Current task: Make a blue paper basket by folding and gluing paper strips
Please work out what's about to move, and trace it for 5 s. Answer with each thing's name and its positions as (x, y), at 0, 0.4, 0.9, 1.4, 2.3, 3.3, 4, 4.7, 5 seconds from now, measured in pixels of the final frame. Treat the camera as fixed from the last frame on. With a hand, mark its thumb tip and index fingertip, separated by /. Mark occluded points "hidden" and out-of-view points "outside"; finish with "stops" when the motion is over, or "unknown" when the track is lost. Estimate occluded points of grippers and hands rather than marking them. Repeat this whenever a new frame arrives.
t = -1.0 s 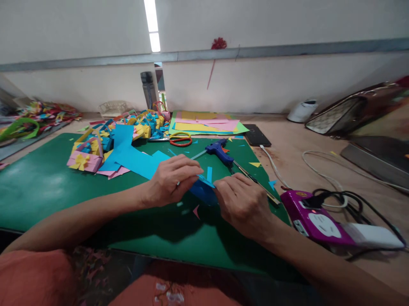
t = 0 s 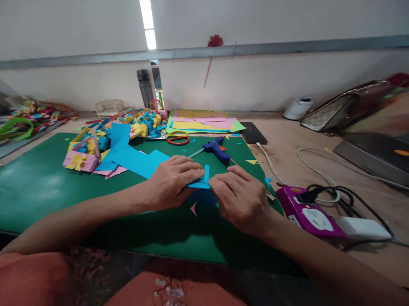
folded blue paper basket: (201, 189) (192, 162) (197, 150) (198, 160) (197, 152) (204, 174) (194, 197) (194, 204) (193, 204)
narrow blue paper strip: hidden hidden (197, 209) (201, 208) (223, 199) (283, 176) (275, 246) (273, 249) (265, 248)
left hand: (198, 187)/(207, 177) (182, 146)/(182, 153) (184, 144)/(190, 146) (187, 155)/(190, 157) (187, 149)/(187, 153) (196, 166)/(195, 158) (188, 168)/(196, 161) (188, 173)/(199, 168) (189, 174)/(198, 169)
right hand: (217, 184)/(209, 187) (225, 177)/(223, 157) (210, 199)/(203, 195) (203, 193)/(195, 185) (199, 187)/(204, 197) unknown

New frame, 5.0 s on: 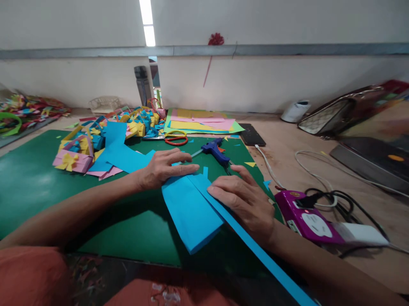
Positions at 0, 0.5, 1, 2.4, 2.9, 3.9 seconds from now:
folded blue paper basket: (192, 210) (193, 220) (191, 223) (193, 209) (196, 205) (193, 200)
narrow blue paper strip: (268, 260) (262, 263) (257, 269) (255, 272) (246, 273) (257, 266)
left hand: (187, 177)/(197, 171) (189, 188)/(201, 184) (189, 190)/(201, 185) (189, 175)/(198, 167) (194, 161)/(186, 175) (191, 171)/(185, 171)
right hand: (224, 206)/(205, 192) (217, 206)/(203, 196) (211, 216)/(199, 199) (218, 212)/(205, 208) (225, 213)/(206, 207) (221, 206)/(206, 202)

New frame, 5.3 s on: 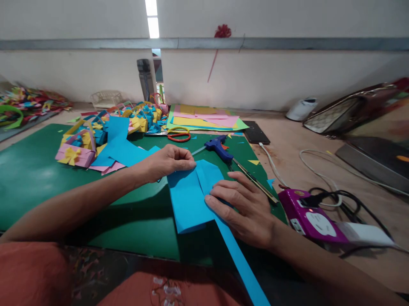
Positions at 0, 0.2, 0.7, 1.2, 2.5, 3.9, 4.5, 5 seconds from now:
folded blue paper basket: (194, 196) (194, 195) (192, 197) (189, 198) (187, 206) (186, 192) (180, 204) (178, 209)
narrow blue paper strip: (243, 266) (243, 266) (242, 267) (237, 265) (215, 252) (235, 239) (228, 239) (227, 250)
left hand: (201, 168)/(190, 169) (201, 167)/(190, 170) (199, 168)/(191, 171) (200, 169)/(192, 174) (201, 182)/(192, 186) (185, 169)/(179, 173) (175, 179)/(178, 176) (176, 185)/(176, 189)
right hand: (217, 207)/(206, 201) (216, 207)/(205, 202) (217, 209)/(205, 204) (214, 205)/(203, 202) (202, 206)/(197, 206) (206, 197)/(196, 194) (203, 201)/(193, 201) (201, 216)/(191, 215)

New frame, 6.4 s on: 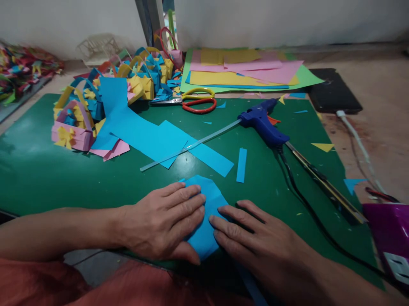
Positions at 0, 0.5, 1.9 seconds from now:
folded blue paper basket: (206, 214) (205, 214) (196, 189)
narrow blue paper strip: (252, 287) (250, 283) (238, 214)
left hand: (200, 263)/(203, 214) (196, 263)/(210, 214) (201, 222)/(205, 187)
right hand: (232, 242)/(212, 237) (246, 232)/(224, 228) (236, 126)/(234, 119)

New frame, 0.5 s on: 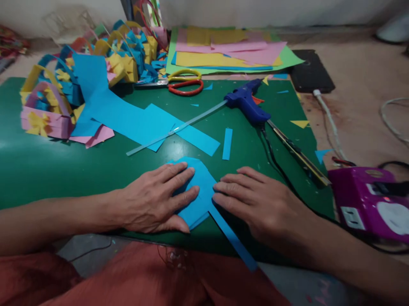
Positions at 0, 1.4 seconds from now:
folded blue paper basket: (195, 191) (186, 169)
narrow blue paper strip: (235, 243) (225, 188)
left hand: (187, 234)/(199, 191) (191, 199)/(195, 167)
right hand: (231, 200)/(213, 201) (222, 104)/(221, 97)

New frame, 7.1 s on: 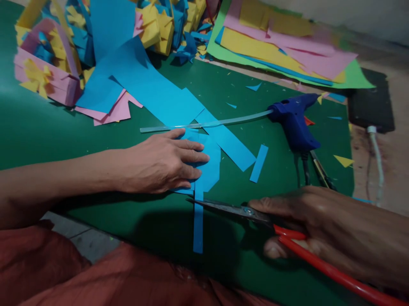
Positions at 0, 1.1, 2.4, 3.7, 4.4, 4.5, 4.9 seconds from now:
folded blue paper basket: (202, 163) (204, 167) (207, 175) (225, 213) (230, 188) (229, 184) (225, 189)
red and yellow scissors: (275, 225) (308, 212) (225, 86) stops
narrow blue paper strip: (198, 227) (183, 239) stops
left hand: (193, 183)/(193, 179) (193, 186)/(195, 180) (200, 169)/(217, 158) (197, 205)/(232, 212) (206, 180)/(181, 194) (204, 172)/(180, 183) (209, 165)/(185, 169)
right hand: (260, 233)/(260, 236) (281, 218)/(280, 205) (237, 174)/(227, 170) (246, 239)/(241, 240) (290, 197)/(263, 189) (280, 199)/(264, 200) (265, 204)/(263, 220)

